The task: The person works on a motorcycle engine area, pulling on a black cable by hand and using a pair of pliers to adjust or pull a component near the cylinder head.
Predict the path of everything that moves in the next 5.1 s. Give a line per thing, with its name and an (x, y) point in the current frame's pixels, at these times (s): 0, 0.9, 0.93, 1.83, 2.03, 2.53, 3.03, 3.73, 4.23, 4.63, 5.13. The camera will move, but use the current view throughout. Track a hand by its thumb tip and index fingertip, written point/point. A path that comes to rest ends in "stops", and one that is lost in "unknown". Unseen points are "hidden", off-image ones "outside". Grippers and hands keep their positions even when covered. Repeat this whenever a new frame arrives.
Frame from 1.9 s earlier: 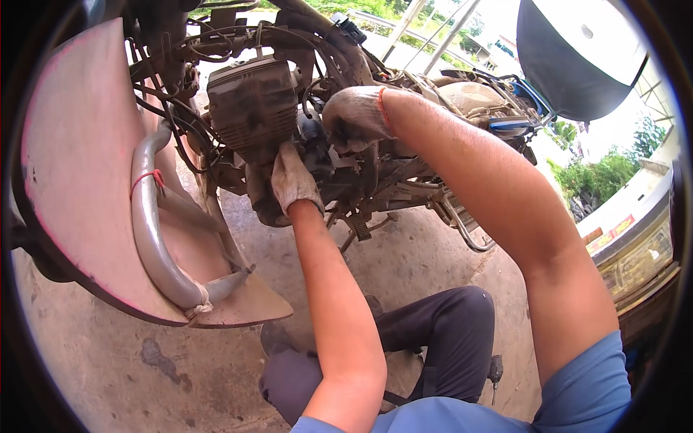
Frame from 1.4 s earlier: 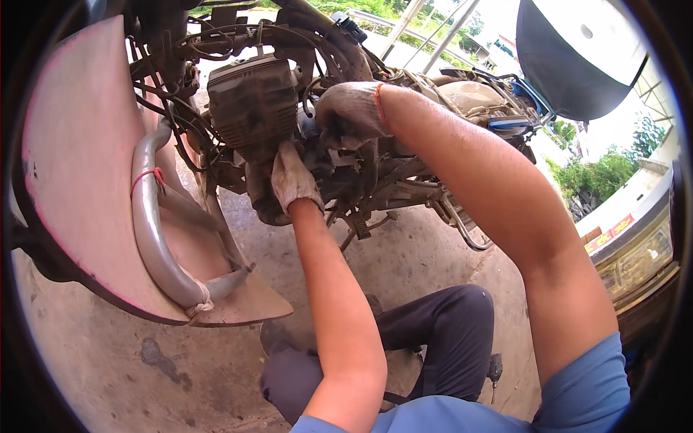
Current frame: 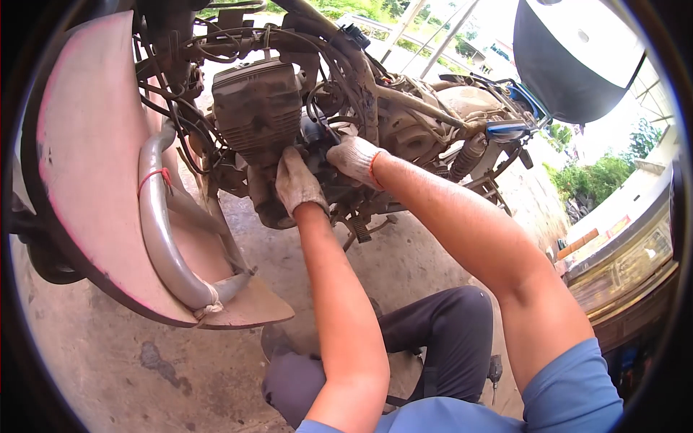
right hand: (332, 159)/(331, 165) (336, 142)/(337, 147) (334, 146)/(336, 153) (334, 147)/(334, 155) (330, 150)/(331, 158) (332, 156)/(335, 159) (330, 156)/(328, 158) (333, 135)/(341, 146) (337, 138)/(341, 148) (321, 138)/(329, 154) (333, 149)/(334, 157)

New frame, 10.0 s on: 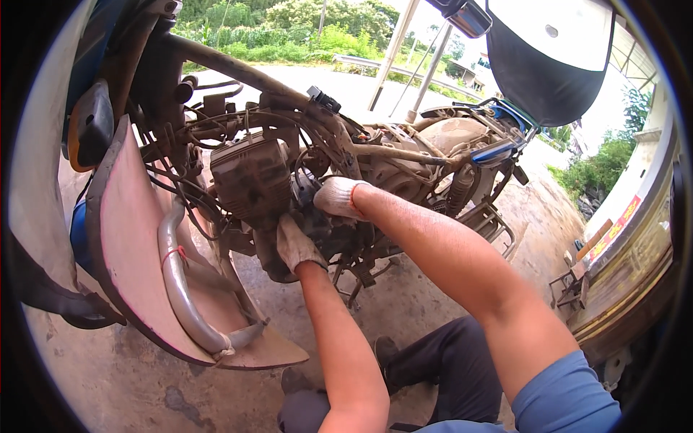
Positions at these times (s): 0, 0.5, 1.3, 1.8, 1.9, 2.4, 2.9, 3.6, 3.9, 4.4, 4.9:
left hand: (278, 215)/(290, 212) (276, 216)/(287, 213) (278, 216)/(288, 212) (277, 216)/(289, 212) (280, 214)/(290, 212) (278, 214)/(285, 212) (280, 214)/(288, 214) (276, 214)/(287, 213) (281, 212)/(291, 210) (300, 185)/(296, 185) (300, 192)/(300, 186)
right hand: (318, 206)/(323, 210) (316, 210)/(321, 215) (313, 203)/(321, 212) (317, 206)/(322, 217) (317, 197)/(324, 208) (309, 195)/(315, 207) (322, 201)/(327, 207) (319, 212)/(318, 215) (323, 202)/(328, 207) (308, 207)/(308, 217) (314, 214)/(310, 211)

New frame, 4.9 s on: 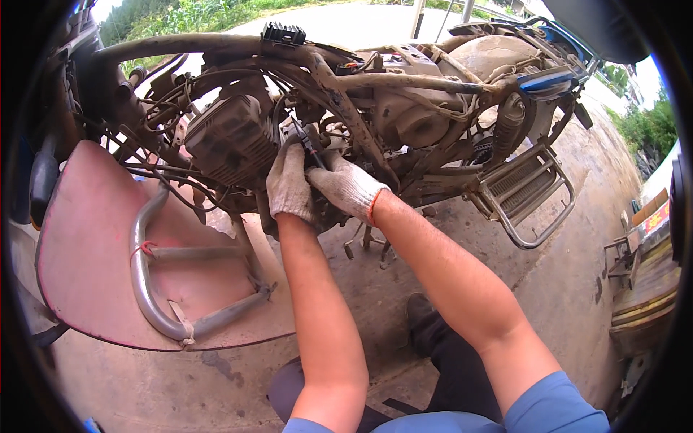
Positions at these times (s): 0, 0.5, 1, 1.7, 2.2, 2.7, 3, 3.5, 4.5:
long-nose pliers with black and orange handles: (309, 145) (307, 151) (307, 148) (394, 190) (379, 205) (393, 209) (380, 203) (378, 204) (305, 135)
left hand: (292, 145)/(297, 135) (293, 145)/(294, 137) (295, 142)/(298, 133) (312, 124)/(301, 114) (313, 126)/(302, 114) (315, 134)/(313, 118) (328, 140)/(326, 131) (320, 142)/(324, 134) (297, 133)/(305, 125)
right hand: (307, 170)/(312, 163) (309, 165)/(312, 163) (309, 162)/(311, 156) (402, 213)/(391, 202) (394, 228)/(382, 218) (403, 234)/(390, 224) (390, 236)/(373, 220) (381, 237)/(368, 222) (311, 156)/(324, 167)

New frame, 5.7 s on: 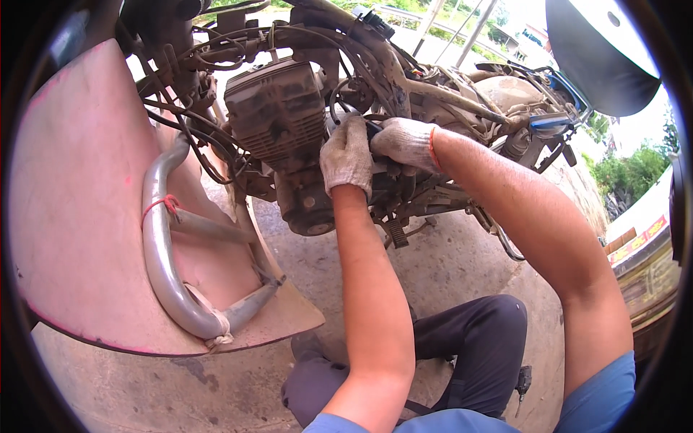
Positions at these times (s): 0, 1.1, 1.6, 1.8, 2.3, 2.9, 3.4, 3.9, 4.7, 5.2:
right hand: (377, 149)/(382, 158) (369, 144)/(373, 154) (377, 153)/(381, 161) (368, 155)/(375, 164) (375, 165)/(374, 165) (379, 162)/(387, 166) (376, 160)/(376, 164) (367, 157)/(370, 163) (366, 151)/(366, 156) (368, 149)/(370, 158)

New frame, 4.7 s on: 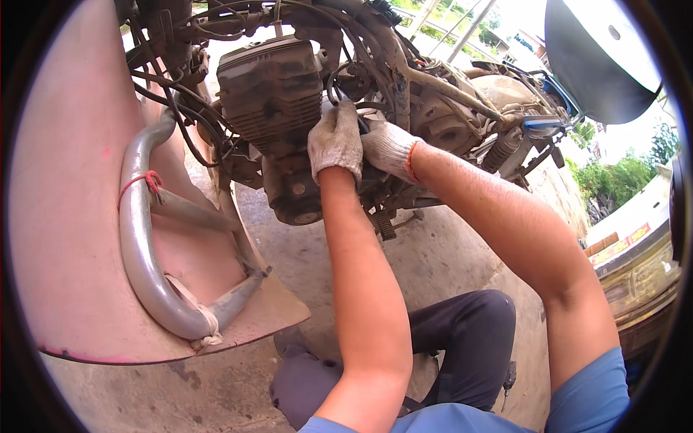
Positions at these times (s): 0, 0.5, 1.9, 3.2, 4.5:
long-nose pliers with black and orange handles: (363, 124) (360, 122) (352, 110) (362, 119) (350, 116)

